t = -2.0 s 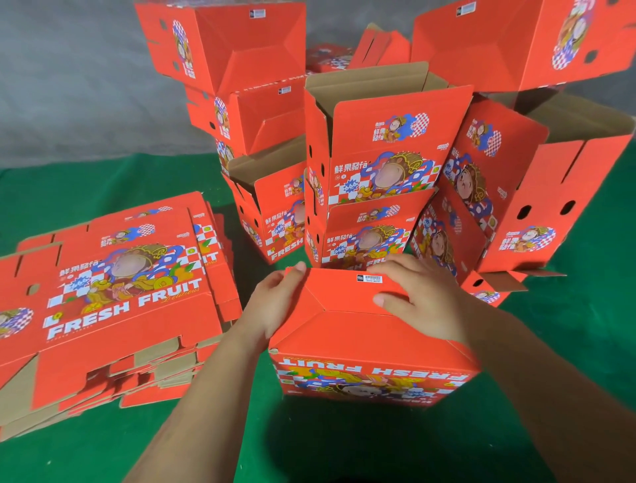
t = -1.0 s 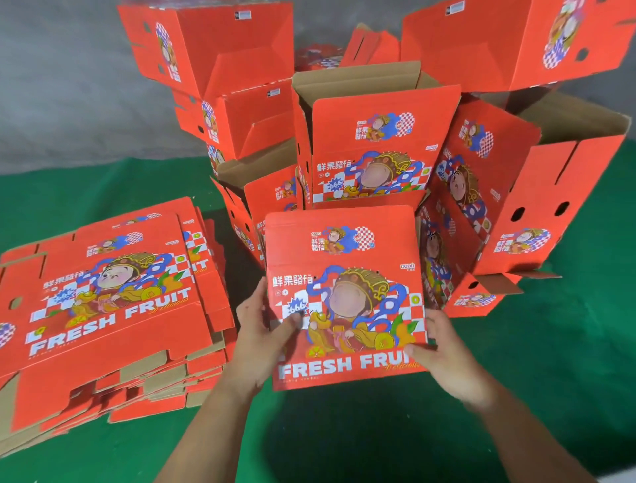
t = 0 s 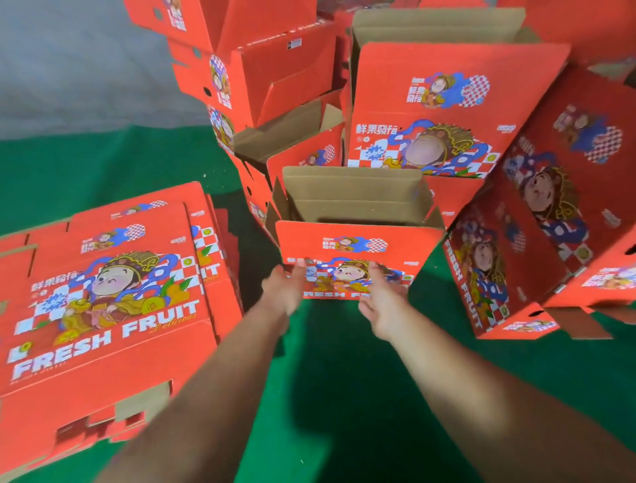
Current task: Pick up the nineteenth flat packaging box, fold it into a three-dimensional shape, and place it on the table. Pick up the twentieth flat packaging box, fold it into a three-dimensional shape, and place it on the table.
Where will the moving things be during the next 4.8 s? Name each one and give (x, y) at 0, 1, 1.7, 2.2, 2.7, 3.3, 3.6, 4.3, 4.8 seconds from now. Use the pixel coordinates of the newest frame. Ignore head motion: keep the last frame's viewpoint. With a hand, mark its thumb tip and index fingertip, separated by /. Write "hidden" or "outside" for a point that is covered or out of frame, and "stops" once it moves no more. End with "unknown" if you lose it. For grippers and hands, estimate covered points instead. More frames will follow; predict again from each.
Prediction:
red fresh fruit cardboard box: (356, 239) (439, 334) stops
red fresh fruit cardboard box: (89, 319) (143, 346) (206, 269) (358, 268) (375, 255) (317, 250) (256, 237) (358, 181) (405, 325)
left hand: (303, 263)/(299, 274) (250, 376)/(256, 361) (130, 358)/(112, 335) (214, 319)/(213, 294) (240, 267)/(262, 282) (181, 314)/(244, 335) (184, 317)/(205, 287) (257, 283)/(247, 261) (309, 310)/(292, 272)
right hand: (365, 261)/(373, 279) (211, 314)/(231, 315) (327, 298)/(321, 274) (491, 283)/(465, 274) (479, 277)/(480, 259) (347, 231)/(366, 171) (313, 244)/(352, 157) (496, 221)/(508, 198) (466, 286)/(464, 262)

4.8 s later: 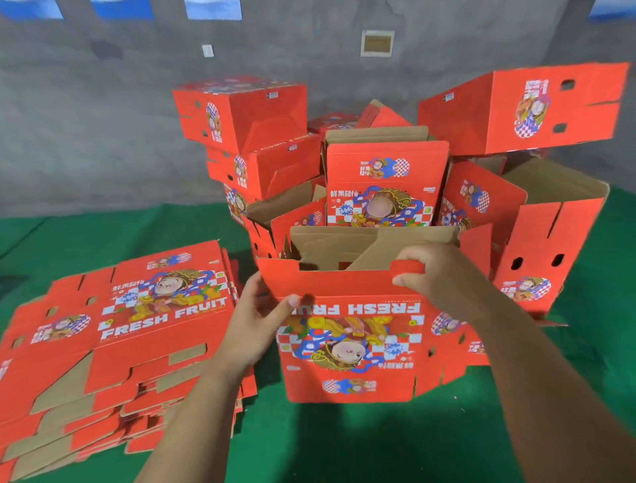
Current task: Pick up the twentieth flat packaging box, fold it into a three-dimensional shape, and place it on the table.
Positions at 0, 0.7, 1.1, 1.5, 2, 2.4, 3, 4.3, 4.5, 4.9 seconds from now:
red fresh fruit cardboard box: (363, 314) (350, 344) (355, 351) (354, 354) (346, 354) (345, 351) (350, 358) (372, 293) (368, 277) (347, 212)
left hand: (297, 298)/(287, 278) (298, 325)/(299, 321) (279, 320)/(279, 302) (282, 331)/(285, 300) (320, 321)/(310, 294) (321, 310)/(304, 298) (319, 295)/(317, 306) (274, 258)/(273, 224) (267, 265)/(264, 221) (292, 236)/(277, 201)
right hand: (393, 278)/(392, 265) (404, 327)/(401, 274) (406, 328)/(429, 259) (359, 327)/(376, 325) (354, 335)/(378, 288) (385, 335)/(402, 292) (389, 303)/(393, 303) (452, 233)/(448, 223) (454, 225)/(447, 212) (417, 223)/(425, 190)

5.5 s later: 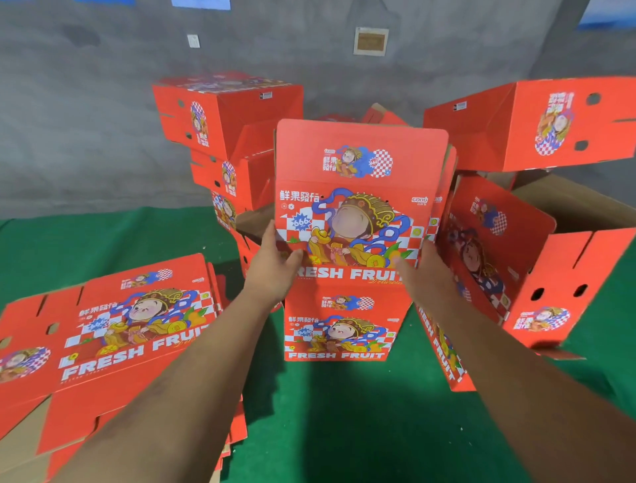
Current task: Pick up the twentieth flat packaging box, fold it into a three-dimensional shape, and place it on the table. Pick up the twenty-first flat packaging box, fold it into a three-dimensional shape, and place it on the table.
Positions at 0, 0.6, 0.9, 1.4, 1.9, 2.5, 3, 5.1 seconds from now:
red fresh fruit cardboard box: (358, 207) (329, 223) (333, 240) (338, 245) (368, 287) stops
red fresh fruit cardboard box: (99, 349) (99, 349) (99, 349) (99, 349) (97, 359) (156, 340) (242, 253) hidden
left hand: (299, 251)/(291, 219) (296, 281)/(272, 266) (293, 312)/(269, 286) (278, 296)/(258, 292) (230, 385)/(197, 357) (240, 388)/(240, 373) (175, 350)/(130, 346) unknown
right hand: (398, 254)/(412, 244) (377, 267)/(395, 252) (372, 281)/(381, 275) (371, 297)/(399, 283) (249, 374)/(249, 357) (236, 329)/(226, 321) (335, 312)/(325, 295) unknown

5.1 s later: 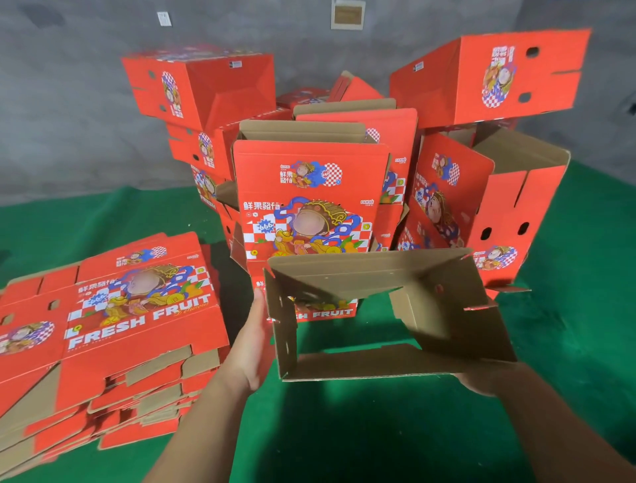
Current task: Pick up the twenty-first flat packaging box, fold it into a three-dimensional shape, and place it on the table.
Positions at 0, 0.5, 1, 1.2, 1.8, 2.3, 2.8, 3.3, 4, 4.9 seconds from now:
red fresh fruit cardboard box: hidden hidden (387, 379) (382, 383) (342, 382) (303, 381) (310, 374) (337, 335) (318, 337) (328, 335)

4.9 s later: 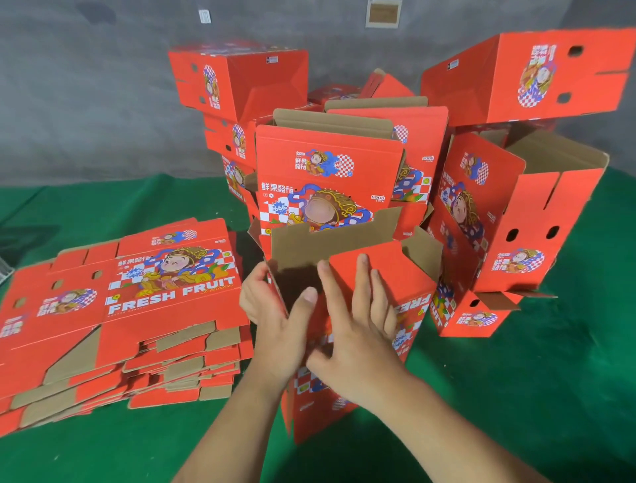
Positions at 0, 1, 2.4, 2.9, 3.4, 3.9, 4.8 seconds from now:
red fresh fruit cardboard box: (328, 177) (328, 177) (328, 177) (328, 177) (328, 177) (317, 180) (312, 183)
red fresh fruit cardboard box: (348, 314) (360, 340) (447, 334) (434, 357) (413, 346) (387, 346) (332, 320)
left hand: (311, 295)/(280, 265) (329, 285)/(322, 265) (417, 300)/(381, 264) (364, 303)/(350, 268) (315, 274)/(328, 272) (318, 224)/(340, 229) (238, 271)/(242, 261)
right hand: (316, 350)/(327, 267) (396, 338)/(391, 324) (545, 283)/(530, 291) unknown

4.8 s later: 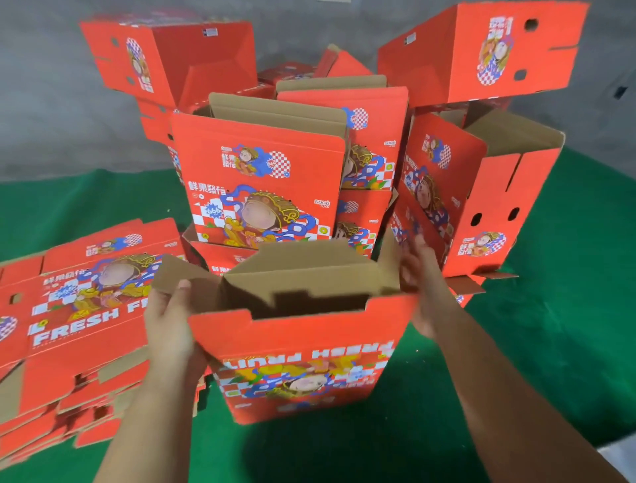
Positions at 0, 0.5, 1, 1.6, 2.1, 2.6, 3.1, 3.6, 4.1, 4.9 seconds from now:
red fresh fruit cardboard box: (298, 329) (297, 327) (295, 321) (303, 322) (300, 317) (305, 332) (317, 345) (370, 343) (407, 326) (404, 254)
left hand: (186, 284)/(190, 272) (183, 283)/(191, 267) (197, 278)/(183, 243) (260, 291)/(269, 276) (263, 288)/(260, 242) (285, 308)/(262, 269) (225, 290)/(243, 309) (304, 337)/(296, 302) (349, 356)/(337, 335) (384, 308)/(390, 302)
right hand: (405, 239)/(379, 255) (292, 281)/(307, 275) (295, 270)/(310, 255) (338, 290)/(355, 271) (367, 305)/(360, 270) (327, 299)/(348, 271) (388, 264)/(376, 282) (426, 330)/(421, 300) (455, 356)/(466, 332) (386, 298)/(390, 312)

